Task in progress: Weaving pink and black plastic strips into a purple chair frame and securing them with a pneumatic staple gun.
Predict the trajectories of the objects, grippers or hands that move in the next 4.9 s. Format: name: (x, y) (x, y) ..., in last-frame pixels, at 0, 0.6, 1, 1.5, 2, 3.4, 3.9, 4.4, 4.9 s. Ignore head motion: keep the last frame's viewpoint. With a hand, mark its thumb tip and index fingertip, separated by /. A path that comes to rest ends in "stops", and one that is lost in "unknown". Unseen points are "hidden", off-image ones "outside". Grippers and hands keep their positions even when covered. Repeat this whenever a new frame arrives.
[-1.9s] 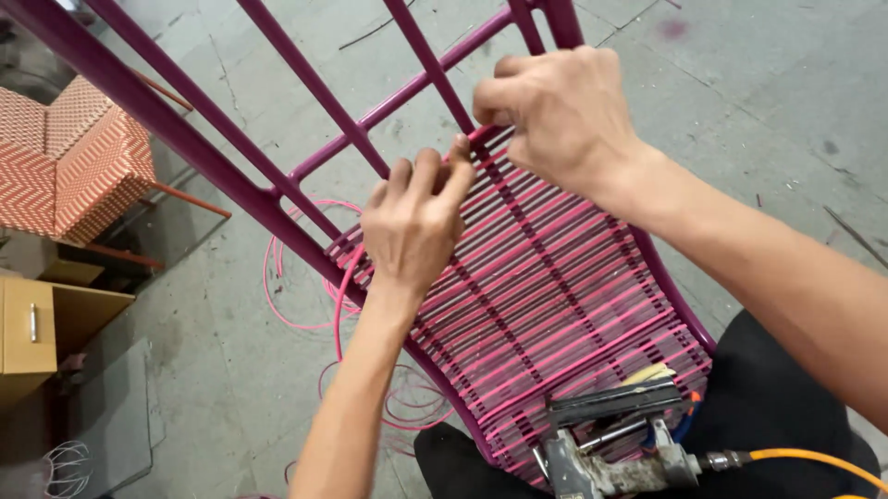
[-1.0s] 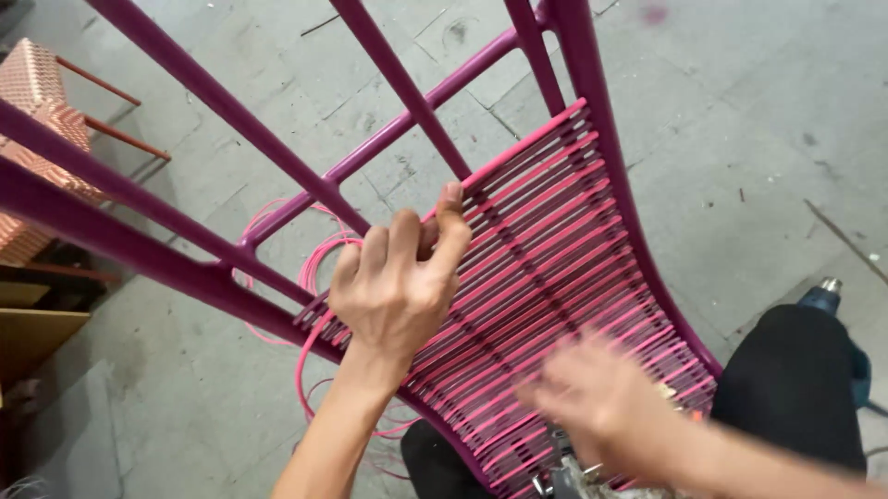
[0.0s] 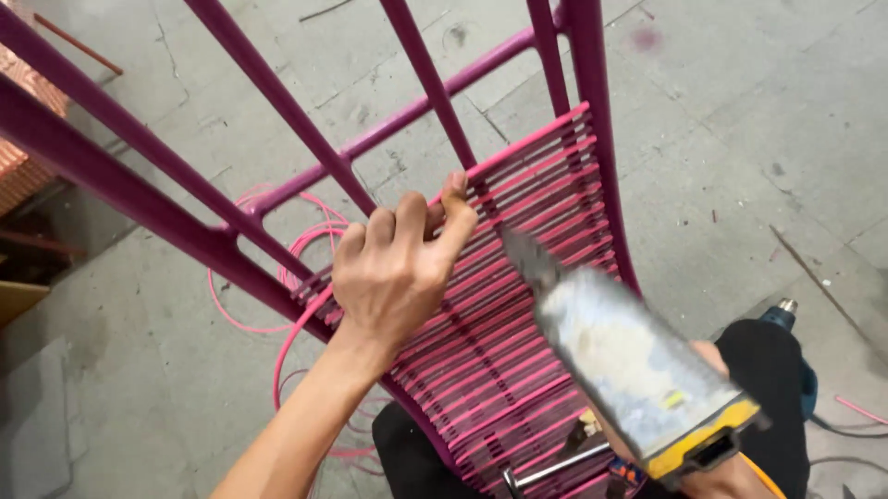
pneumatic staple gun: (605, 403) (633, 315) (622, 313) (614, 320) (564, 382) (570, 492) stops
pink plastic strip: (469, 175) (467, 182) (466, 181) (470, 182) (437, 202) (389, 253) (366, 249) (359, 257) (369, 252)
left hand: (431, 200)/(446, 192) (432, 202)/(454, 186) (433, 203)/(453, 189) (451, 196)/(449, 198) (412, 221)/(400, 210) (369, 272)/(364, 261) (366, 268)/(344, 268) (321, 320)/(325, 268) (317, 279)/(328, 251)

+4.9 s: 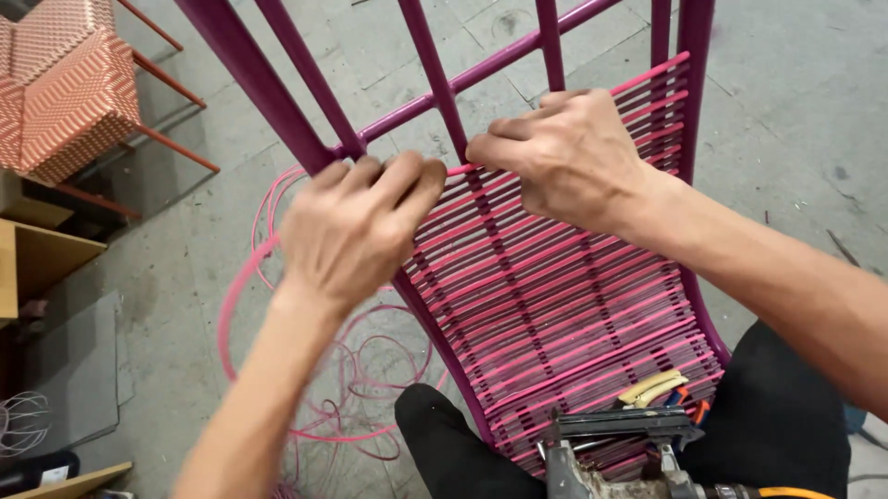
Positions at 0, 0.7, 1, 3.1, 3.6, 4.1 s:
pneumatic staple gun: (610, 460) (610, 460) (610, 460) hidden hidden (596, 358)
left hand: (411, 188)/(425, 160) (402, 209)/(435, 168) (399, 231)/(408, 184) (407, 191)/(444, 159) (413, 188)/(445, 156) (413, 187)/(449, 153)
right hand: (522, 157)/(482, 150) (504, 143)/(483, 153) (499, 139)/(476, 151) unknown

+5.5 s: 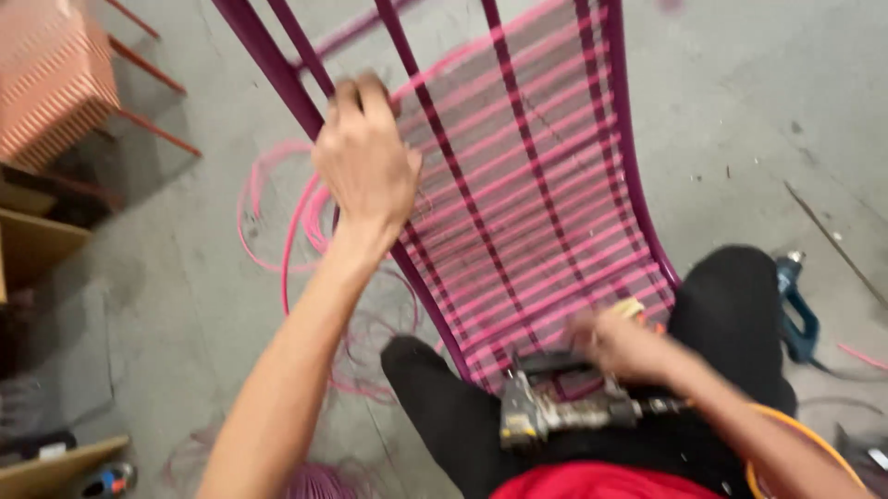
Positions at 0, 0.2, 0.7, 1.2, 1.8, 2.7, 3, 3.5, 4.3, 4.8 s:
blue and orange cutting pliers: hidden hidden hidden (581, 238) (460, 163) (458, 158) (472, 150) (546, 290) (590, 357) (590, 357)
pink plastic strip: (416, 82) (420, 82) (421, 74) (425, 89) (430, 81) (434, 82) (443, 76) (438, 77) (447, 91) (404, 90)
dark purple plastic strip: hidden (429, 80) (432, 69) (420, 99) (407, 67) (405, 73) (414, 66) (423, 68) (437, 80) (389, 79)
left hand: (383, 117)/(376, 87) (394, 103)/(380, 78) (408, 106)/(386, 83) (410, 106)/(410, 86) (403, 96)/(399, 103) (405, 96)/(404, 109) (413, 95)/(406, 105) (419, 93)/(407, 103) (425, 91)/(412, 106) (391, 98)/(381, 104)
right hand: (582, 362)/(566, 351) (634, 344)/(615, 338) (660, 326)/(620, 310) (578, 258)/(568, 245) (475, 174)/(451, 178) (467, 168)/(444, 166) (462, 181)/(474, 174) (563, 312)/(543, 287) unknown

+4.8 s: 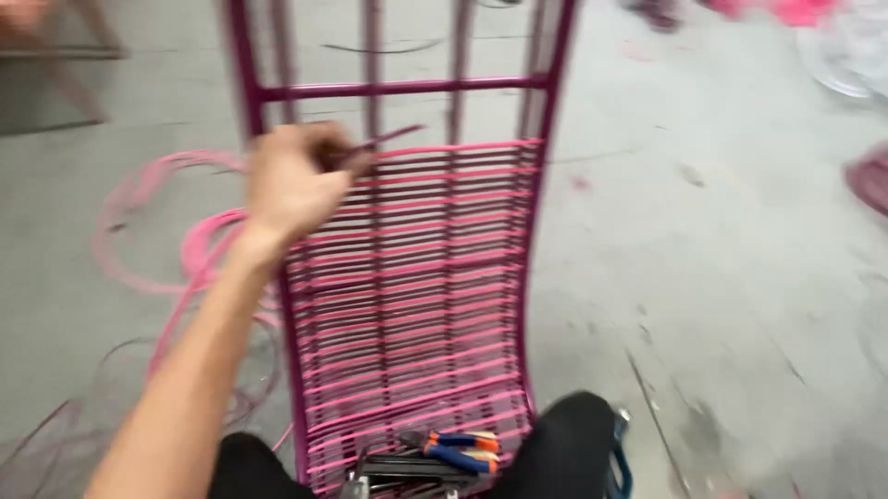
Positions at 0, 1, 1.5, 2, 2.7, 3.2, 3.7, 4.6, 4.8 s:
pink plastic strip: (386, 154) (387, 178) (381, 199) (406, 205) (388, 191) (381, 187) (382, 189) (388, 174) (387, 177)
dark purple plastic strip: (377, 140) (375, 167) (365, 192) (395, 195) (377, 177) (368, 170) (384, 199) (386, 180) (386, 183)
left hand: (372, 155)/(361, 156) (371, 184)/(358, 188) (373, 202)/(366, 204) (392, 205)/(383, 200) (369, 193)/(365, 184) (345, 188)/(352, 170) (349, 211)/(353, 204) (359, 189)/(364, 174) (362, 191)/(366, 170)
right hand: (301, 25)/(300, 5) (378, 120)/(369, 94) unknown

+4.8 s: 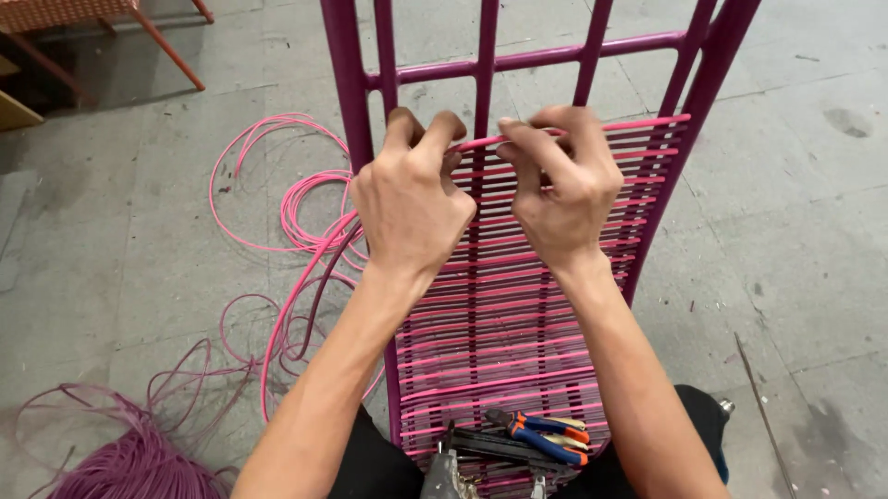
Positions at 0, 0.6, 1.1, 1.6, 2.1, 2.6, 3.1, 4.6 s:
pneumatic staple gun: (479, 467) (479, 467) (479, 467) (479, 467) (479, 467) (479, 467) hidden (568, 318)
pink plastic strip: (480, 143) (479, 153) (484, 147) (484, 139) (496, 139) (499, 135) (503, 139) (493, 140)
dark purple plastic strip: (479, 150) (476, 160) (482, 154) (482, 146) (495, 146) (497, 142) (501, 146) (489, 147)
left hand: (449, 158)/(457, 133) (425, 180)/(456, 152) (440, 172)/(463, 138) (443, 159)/(468, 122) (456, 145)/(486, 124) (458, 145)/(490, 123) (451, 142)/(488, 118) (440, 148)/(477, 128)
right hand: (505, 135)/(507, 123) (511, 139)/(505, 136) (525, 136)/(503, 136) (536, 139)/(508, 132) (542, 151)/(518, 137) (527, 164)/(516, 128) (521, 174)/(525, 134) (536, 352)/(542, 317)

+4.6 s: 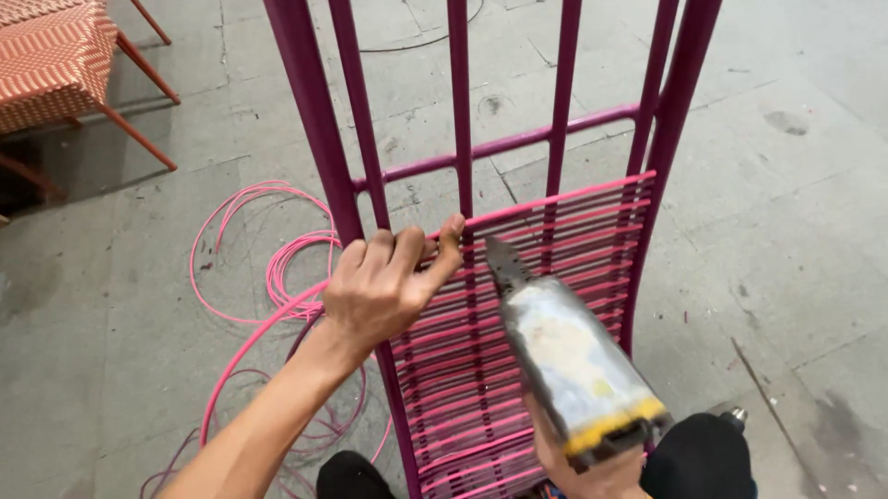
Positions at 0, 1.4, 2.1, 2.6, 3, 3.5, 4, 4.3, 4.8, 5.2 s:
pneumatic staple gun: (569, 360) (519, 378) hidden hidden outside stops
pink plastic strip: (472, 222) (465, 224) (462, 236) (469, 248) (441, 250) (377, 260) (372, 257) (389, 258) (404, 255) (397, 225)
dark purple plastic strip: (469, 229) (462, 230) (458, 244) (465, 257) (430, 262) (379, 268) (371, 264) (389, 266) (403, 262) (399, 231)
left hand: (423, 235)/(455, 213) (421, 229)/(446, 215) (402, 255)/(421, 223) (421, 261)/(408, 268) (388, 275)/(373, 273) (375, 266)/(355, 274) (332, 286)/(335, 277) (360, 275)/(369, 265) (358, 278)/(387, 262) (338, 245)/(360, 233)
right hand: (545, 407)/(545, 373) (494, 446)/(502, 424) unknown

